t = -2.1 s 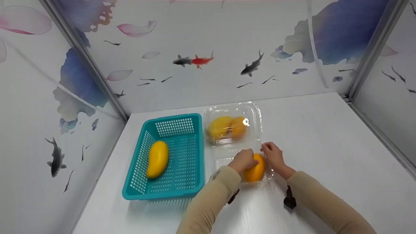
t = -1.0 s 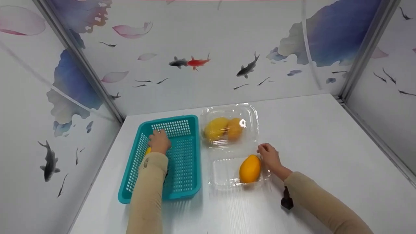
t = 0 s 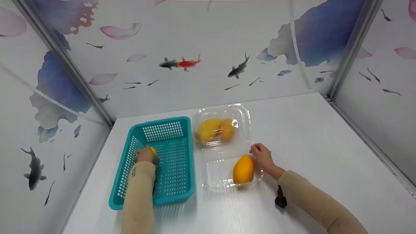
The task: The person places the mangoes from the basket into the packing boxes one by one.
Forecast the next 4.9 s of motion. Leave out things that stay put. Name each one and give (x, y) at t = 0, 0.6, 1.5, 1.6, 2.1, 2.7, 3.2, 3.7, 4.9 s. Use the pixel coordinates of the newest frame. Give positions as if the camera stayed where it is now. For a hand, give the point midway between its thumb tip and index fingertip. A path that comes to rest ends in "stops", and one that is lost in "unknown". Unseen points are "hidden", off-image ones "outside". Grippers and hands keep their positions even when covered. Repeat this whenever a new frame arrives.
large yellow mango: (150, 162) (153, 164) (162, 156) (163, 155) (174, 150) (201, 148) (219, 160) (225, 166) (226, 169)
left hand: (155, 153) (157, 155) (170, 144) (172, 142) (185, 135) (214, 135) (233, 146) (235, 155) (234, 158)

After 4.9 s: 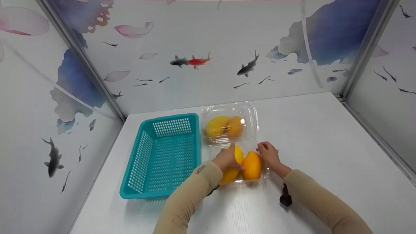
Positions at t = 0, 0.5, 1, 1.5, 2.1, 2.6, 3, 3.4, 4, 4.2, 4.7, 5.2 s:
large yellow mango: (232, 164) (230, 164) (232, 164) (241, 165) (249, 162) (249, 162) (249, 162) (249, 162) (249, 162) (249, 162) (247, 162) (235, 155)
small orange mango: (252, 166) (252, 166) (253, 167) (263, 169) (271, 166) (271, 166) (271, 166) (271, 166) (271, 166) (271, 166) (269, 165) (255, 157)
clear plastic clamshell box: (238, 166) (238, 166) (241, 165) (250, 165) (257, 162) (258, 161) (257, 161) (257, 161) (256, 162) (256, 162) (254, 162) (242, 154)
left hand: (241, 155) (233, 145) (220, 161) (224, 169) (230, 171) (230, 171) (226, 168) (230, 171) (232, 174) (232, 174) (230, 173) (221, 170)
right hand: (261, 145) (261, 144) (263, 141) (272, 142) (279, 140) (280, 142) (286, 148) (289, 162) (288, 170) (288, 170) (286, 169) (273, 161)

